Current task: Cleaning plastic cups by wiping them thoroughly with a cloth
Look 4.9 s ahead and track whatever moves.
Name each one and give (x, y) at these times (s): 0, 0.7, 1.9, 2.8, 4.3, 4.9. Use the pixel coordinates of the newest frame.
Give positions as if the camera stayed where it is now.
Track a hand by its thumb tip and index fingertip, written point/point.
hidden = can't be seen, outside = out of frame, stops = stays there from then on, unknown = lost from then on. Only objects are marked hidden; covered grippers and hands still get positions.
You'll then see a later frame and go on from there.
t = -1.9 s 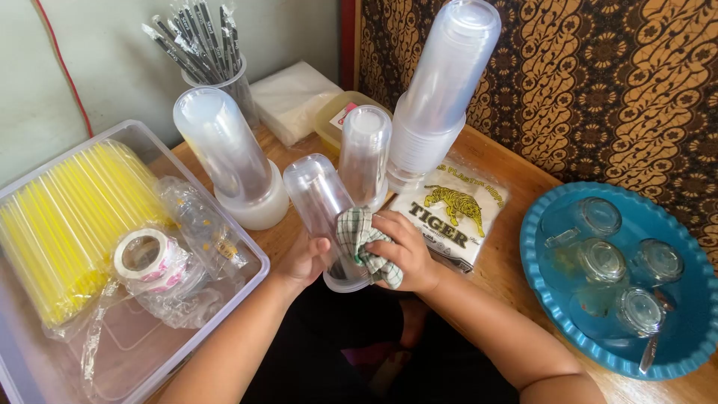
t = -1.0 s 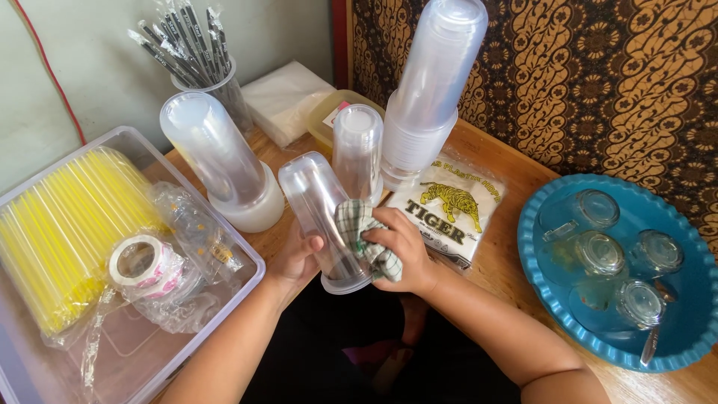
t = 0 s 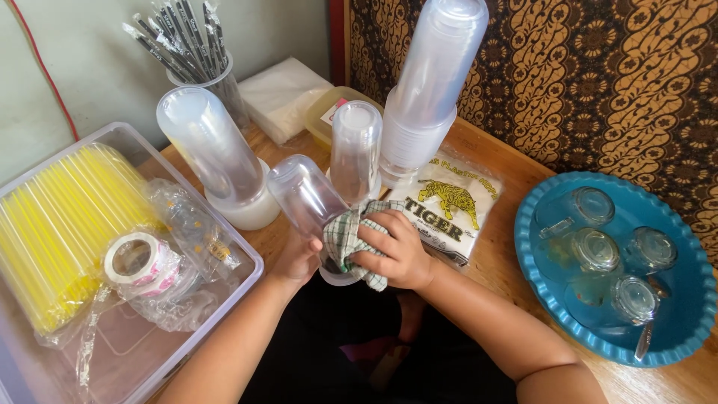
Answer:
green and white checkered cloth: (358, 240) (365, 228) (357, 230) (356, 242) (345, 254) (344, 255)
left hand: (339, 245)/(337, 191) (302, 232)/(323, 202) (286, 211)/(315, 200) (290, 214)/(330, 194) (291, 214)/(325, 193) (315, 216)/(316, 193)
right hand: (360, 268)/(353, 257) (347, 268)/(361, 220) (347, 271)/(353, 220) (345, 291)/(339, 219) (337, 278)/(324, 253) (339, 280)/(324, 257)

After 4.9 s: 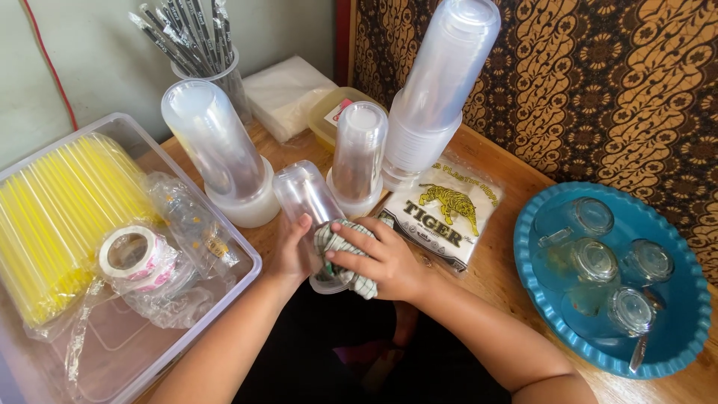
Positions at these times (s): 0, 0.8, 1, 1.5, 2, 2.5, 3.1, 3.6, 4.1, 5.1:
clear plastic cup: (314, 223) (317, 224) (315, 223) (311, 229) (311, 234) (318, 235) (315, 228) (312, 228) (317, 231) (325, 238)
green and white checkered cloth: (346, 256) (348, 258) (347, 261) (354, 246) (363, 246) (365, 267) (372, 245) (362, 244) (376, 242) (397, 227)
left hand: (317, 215)/(318, 192) (309, 207)/(314, 183) (305, 214)/(318, 186) (304, 214)/(313, 190) (281, 211)/(304, 192) (270, 223)/(313, 180) (276, 225)/(303, 204) (309, 226)/(323, 199) (296, 229)/(329, 191) (295, 225)/(339, 206)
right hand: (339, 280)/(325, 257) (340, 279)/(326, 266) (332, 288)/(320, 281) (345, 282)/(339, 231) (342, 282)/(344, 212) (345, 260)/(342, 227) (360, 259)/(362, 223) (352, 270)/(354, 222) (347, 250)/(360, 210) (377, 253)/(373, 198)

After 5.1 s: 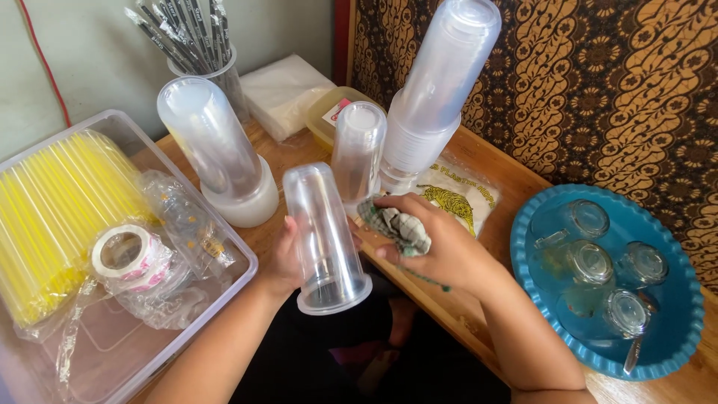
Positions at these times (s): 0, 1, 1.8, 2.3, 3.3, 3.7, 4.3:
clear plastic cup: (323, 238) (333, 247) (336, 250) (349, 267) (349, 296) (344, 301) (342, 278)
green and white checkered cloth: (396, 228) (346, 289) (346, 290) (377, 231) (392, 251) (372, 285) (397, 249)
left hand: (293, 225)/(338, 205) (316, 209)/(358, 214) (316, 217)/(365, 235) (349, 240)/(371, 225) (367, 300)/(370, 284) (372, 299)/(371, 289) (320, 271)/(357, 223)
right hand: (376, 254)/(373, 199) (322, 333)/(317, 294) (335, 310)/(315, 295) (362, 250)/(363, 214) (373, 247)/(360, 233) (362, 309)/(347, 277) (394, 243)/(382, 214)

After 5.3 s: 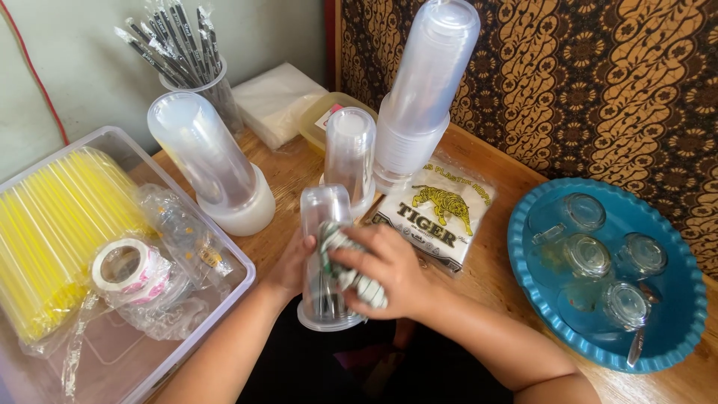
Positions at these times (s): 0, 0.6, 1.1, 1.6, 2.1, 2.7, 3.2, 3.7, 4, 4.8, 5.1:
clear plastic cup: (329, 258) (344, 273) (331, 248) (325, 257) (277, 215) (300, 112) (340, 98) (352, 116) (355, 130) (353, 148) (354, 147)
green and white checkered cloth: (350, 264) (366, 228) (338, 289) (376, 246) (334, 289) (335, 276) (337, 277) (340, 279) stops
left hand: (319, 237)/(333, 215) (337, 228)/(357, 210) (309, 217)/(350, 229) (299, 242)/(326, 207) (247, 266)/(257, 159) (306, 141)/(223, 97) (353, 113)/(292, 63) (368, 122)/(315, 79) (371, 136)/(323, 96) (367, 152)/(326, 116) (368, 154)/(325, 111)
right hand: (341, 292)/(332, 255) (353, 249)/(351, 215) (321, 322)/(311, 287) (363, 244)/(359, 221) (317, 298)/(302, 264) (325, 290)/(316, 267) stops

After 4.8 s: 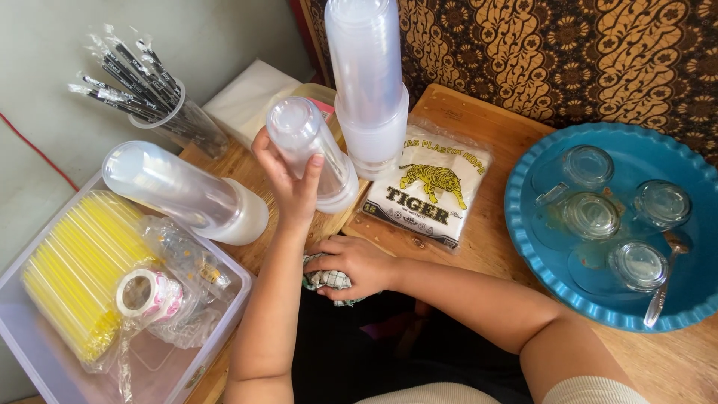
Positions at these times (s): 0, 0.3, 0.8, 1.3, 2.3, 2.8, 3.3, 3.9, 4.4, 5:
green and white checkered cloth: (328, 278) (327, 279) (327, 279) (327, 279) (294, 278) (260, 248) (258, 243) (254, 246) (261, 241) (260, 246)
clear plastic cup: (171, 187) (171, 187) (171, 187) (171, 187) (171, 187) (177, 179) (167, 179) (156, 195) (159, 190) (147, 198)
left hand: (321, 153)/(274, 125) (321, 155)/(272, 120) (323, 158)/(277, 125) (333, 164)/(273, 125) (187, 184)/(95, 175) (225, 188)/(178, 156) (210, 181)/(167, 169) (156, 192)/(127, 121) (169, 172)/(140, 131) (158, 204)/(92, 117)
right hand: (314, 293)/(305, 272) (315, 293)/(303, 270) (316, 292)/(305, 272) (316, 292)/(305, 272) (279, 275)/(283, 259) (221, 247)/(231, 180) (225, 242)/(228, 183) (221, 247)/(221, 176) (228, 247)/(221, 186) (224, 252)/(230, 183)

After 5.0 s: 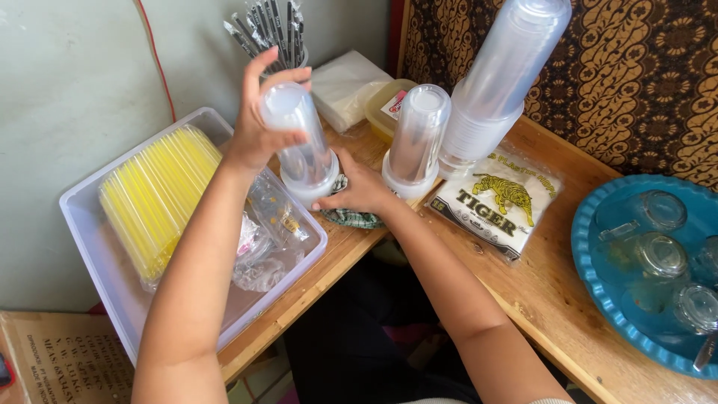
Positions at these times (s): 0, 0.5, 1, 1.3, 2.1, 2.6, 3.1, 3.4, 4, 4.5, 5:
green and white checkered cloth: (350, 211) (346, 218) (346, 218) (346, 218) (352, 218) (436, 214) (427, 205) (418, 208) (387, 206) (396, 210) (400, 209)
clear plastic cup: (296, 134) (295, 131) (297, 129) (268, 82) (209, 129) (373, 193) (384, 193) (380, 194) (378, 193) (391, 202) (396, 203)
left hand: (302, 142)/(274, 52) (322, 165)/(301, 118) (328, 146)/(296, 119) (310, 96)/(253, 60) (297, 142)/(163, 97) (382, 214)/(368, 155) (384, 215)/(403, 165) (379, 213)/(399, 169) (379, 217)/(391, 175) (393, 225)/(404, 179) (404, 228)/(403, 176)
right hand: (314, 209)/(326, 150) (309, 207)/(324, 117) (304, 199)/(324, 132) (307, 195)/(335, 128) (362, 234)/(359, 198) (428, 223)/(447, 195) (427, 217)/(460, 211) (421, 222)/(434, 214) (391, 246)/(388, 207) (395, 249)/(403, 212) (398, 243)/(392, 217)

